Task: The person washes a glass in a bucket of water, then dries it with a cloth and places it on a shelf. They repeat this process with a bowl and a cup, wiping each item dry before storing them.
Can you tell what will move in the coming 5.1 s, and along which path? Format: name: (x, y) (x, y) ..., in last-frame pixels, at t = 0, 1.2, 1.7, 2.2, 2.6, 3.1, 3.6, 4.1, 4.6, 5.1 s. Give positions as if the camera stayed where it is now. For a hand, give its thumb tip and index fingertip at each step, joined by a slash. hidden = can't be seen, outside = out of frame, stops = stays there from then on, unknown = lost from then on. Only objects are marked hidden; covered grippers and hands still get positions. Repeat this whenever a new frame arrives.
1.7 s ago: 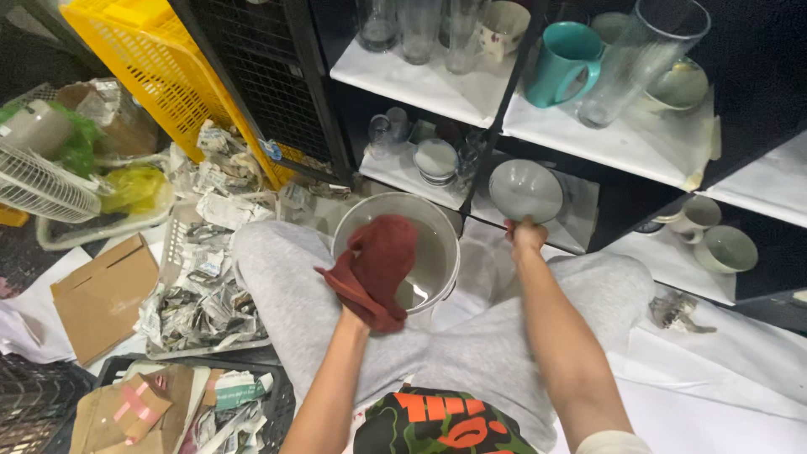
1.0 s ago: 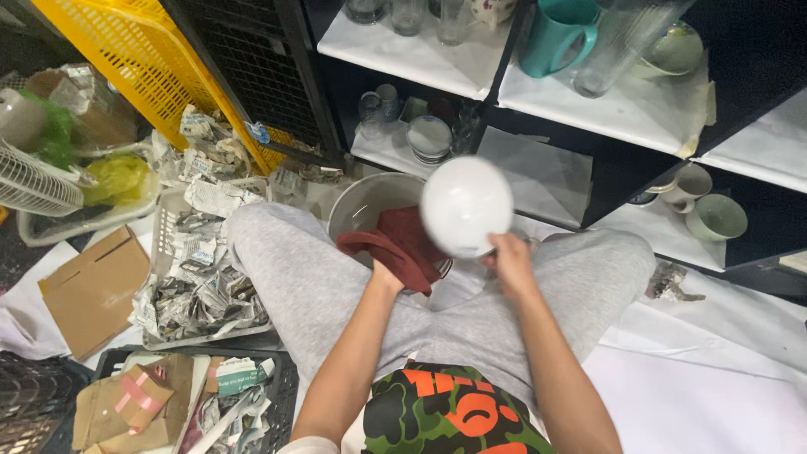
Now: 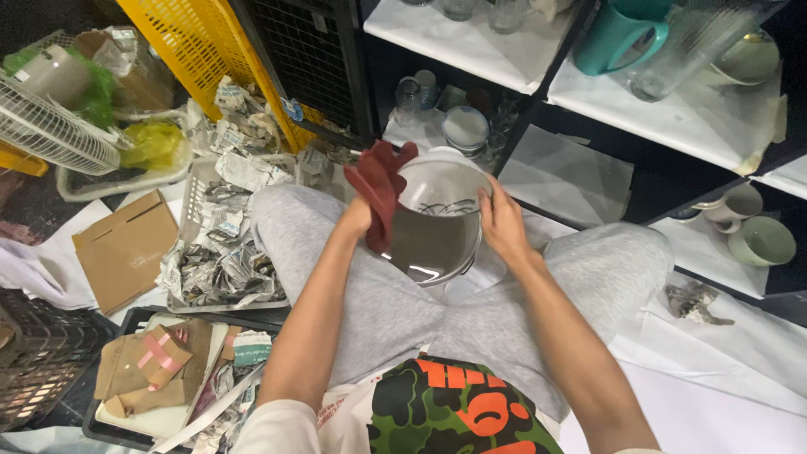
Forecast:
white bowl with dark line pattern: (441, 185) (434, 213) (435, 228) (461, 257) (453, 229) (458, 228) (456, 220) (478, 227) (473, 232) (468, 248)
dark red cloth: (378, 187) (386, 222) (397, 234) (428, 230) (464, 264) (436, 243) (453, 250) (485, 254) (441, 225) (439, 242)
left hand: (380, 188)/(385, 174) (386, 209)/(384, 201) (402, 232)/(407, 229) (438, 250)/(441, 237) (471, 275)/(475, 266) (435, 267)/(431, 247) (471, 257)/(463, 233) (499, 278)/(496, 275) (440, 219)/(433, 197) (437, 228)/(428, 205)
right hand: (482, 193)/(482, 175) (466, 227)/(462, 220) (441, 266)/(459, 227) (470, 244)/(460, 245) (495, 233)/(461, 231) (479, 238)/(463, 238) (493, 234)/(468, 226) (513, 234)/(482, 225) (500, 238)/(477, 226) (497, 241)/(460, 237)

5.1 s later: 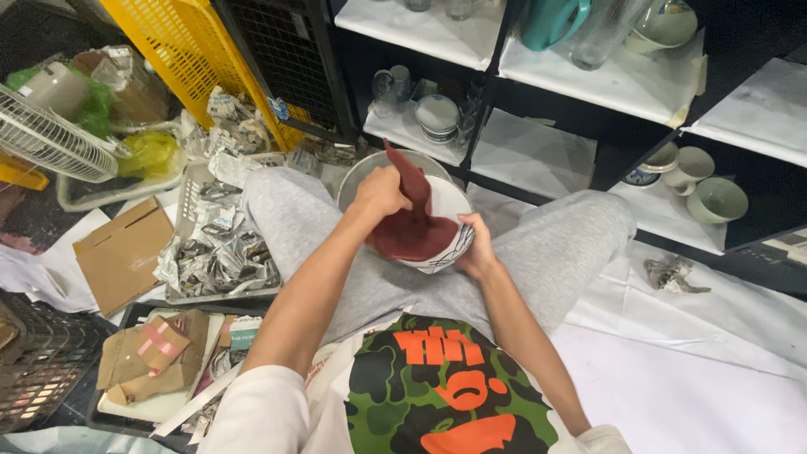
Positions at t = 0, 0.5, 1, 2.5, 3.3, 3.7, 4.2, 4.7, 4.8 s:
white bowl with dark line pattern: (439, 224) (443, 225) (426, 265) (438, 192) (440, 206) (438, 211) (423, 272) (446, 194) (439, 186)
dark red cloth: (411, 221) (414, 215) (414, 245) (416, 206) (410, 230) (403, 221) (399, 252) (428, 220) (434, 219)
left hand: (408, 206)/(400, 186) (405, 209)/(414, 189) (417, 230)/(429, 218) (400, 195)/(396, 178) (404, 207)/(405, 197) (400, 203)/(386, 205) (418, 232)/(412, 210) (418, 202)/(410, 203) (435, 213)/(434, 213)
right hand: (464, 215)/(432, 216) (467, 212)/(441, 211) (453, 225)/(425, 227) (479, 200)/(441, 191) (466, 207)/(447, 198) (460, 209)/(450, 208) (445, 227)/(433, 226) (477, 199)/(466, 194) (476, 203)/(469, 192)

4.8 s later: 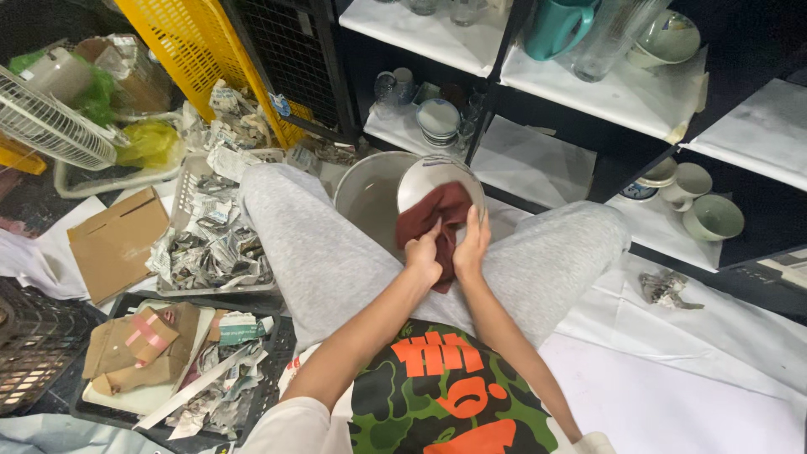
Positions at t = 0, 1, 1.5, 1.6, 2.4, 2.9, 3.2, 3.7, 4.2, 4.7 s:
white bowl with dark line pattern: (441, 192) (449, 197) (466, 197) (471, 196) (456, 199) (436, 235) (419, 237) (445, 222) (431, 223) (423, 204)
dark red cloth: (435, 224) (433, 218) (428, 207) (425, 200) (452, 215) (435, 226) (419, 235) (429, 229) (441, 236) (440, 236)
left hand: (436, 218)/(435, 219) (432, 208)/(429, 206) (425, 188)/(415, 201) (423, 180)/(415, 189) (481, 225)/(467, 237) (466, 179)/(446, 166) (404, 205)/(409, 212) (406, 198)/(416, 197) (404, 199)/(410, 193) (383, 179)/(393, 176)
right hand: (477, 210)/(471, 199) (492, 212)/(475, 198) (499, 207)/(477, 193) (505, 208)/(484, 191) (505, 204)/(465, 197) (480, 204)/(453, 192) (466, 212)/(446, 205) (399, 240)/(418, 205) (420, 245)/(426, 213) (427, 257)/(420, 236)

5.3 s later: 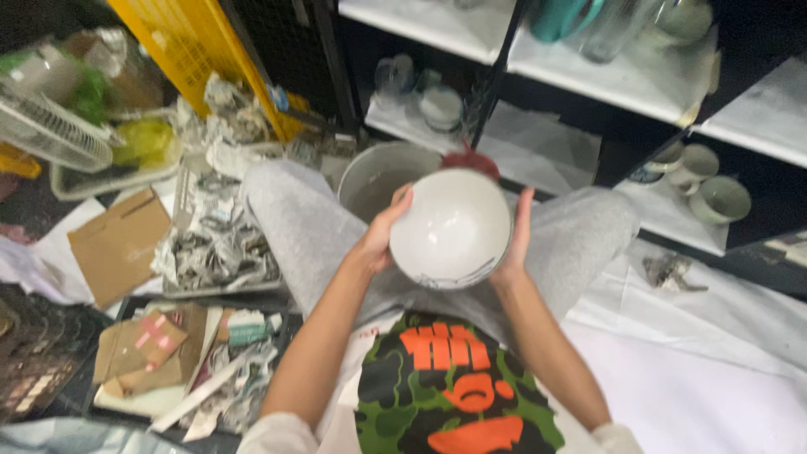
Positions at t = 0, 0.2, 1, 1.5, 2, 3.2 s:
white bowl with dark line pattern: (450, 228) (441, 226) (455, 253) (452, 250) (450, 223) outside
dark red cloth: (469, 164) (508, 208) (445, 279) (416, 312) (497, 278) (733, 217)
left hand: (408, 192)/(422, 187) (400, 198)/(427, 201) (420, 239)/(418, 198) (414, 237)/(423, 215) (409, 221)/(414, 210) (537, 312)/(539, 309)
right hand: (531, 195)/(466, 189) (545, 245)/(501, 213) (485, 237)/(461, 231) (490, 239)/(476, 230) (515, 249)/(509, 242) outside

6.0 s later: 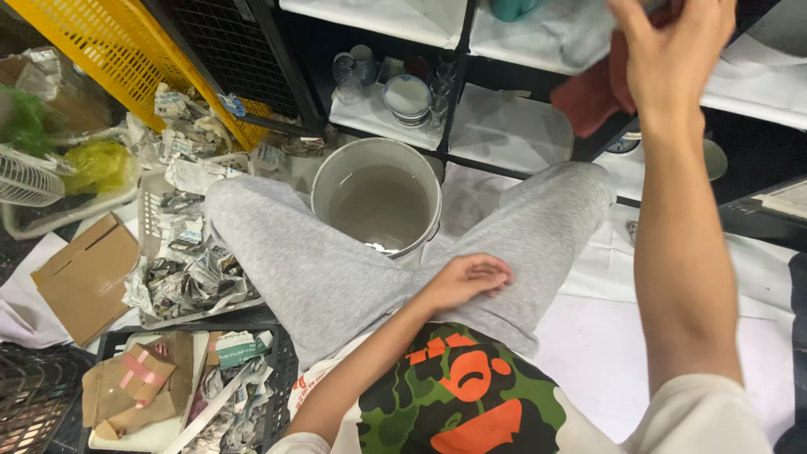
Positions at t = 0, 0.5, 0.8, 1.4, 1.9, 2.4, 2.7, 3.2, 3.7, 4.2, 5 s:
dark red cloth: hidden (457, 184) (430, 201) (440, 221) (439, 181) (382, 212) (388, 226) (409, 217) (410, 246) (430, 230) (438, 248)
tall clear glass: hidden (418, 190) (396, 214) (407, 217) (390, 219) (394, 222) (390, 205) (421, 204) (420, 224) (420, 213) (440, 231)
left hand: (500, 279)/(509, 273) (362, 200)/(412, 202) (357, 206)/(388, 206) (412, 254)/(395, 212) (407, 243)/(401, 223) (409, 245)/(410, 228) (408, 250)/(402, 223) (430, 260)/(418, 216) (432, 257)/(443, 229) (425, 268)/(432, 229) (439, 274)/(445, 233)

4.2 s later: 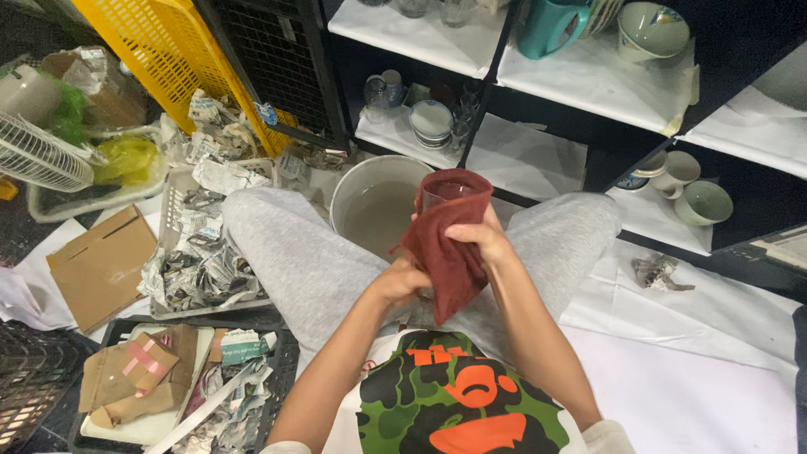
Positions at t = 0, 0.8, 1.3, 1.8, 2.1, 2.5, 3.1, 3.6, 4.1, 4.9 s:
dark red cloth: (448, 243) (456, 259) (479, 226) (454, 226) (459, 228) (463, 245) (454, 239) (446, 257) (449, 249) (465, 273)
tall clear glass: (439, 227) (458, 244) (497, 210) (482, 226) (491, 216) (483, 217) (474, 220) (464, 241) (463, 227) (477, 237)
left hand: (437, 281)/(445, 245) (452, 286)/(459, 249) (404, 243)/(411, 240) (418, 230)/(444, 218) (436, 268)/(445, 235) (438, 300)/(459, 250) (445, 259)/(447, 245) (463, 301)/(457, 257) (444, 275)/(449, 260) (450, 280)/(458, 250)
right hand: (452, 230)/(436, 188) (492, 245)/(446, 199) (471, 219)/(497, 182) (441, 237)/(480, 197) (478, 244)/(487, 189) (496, 233)/(469, 192) (463, 237)/(469, 193) (450, 281)/(462, 210) (491, 260)/(484, 224) (479, 254)/(512, 232)

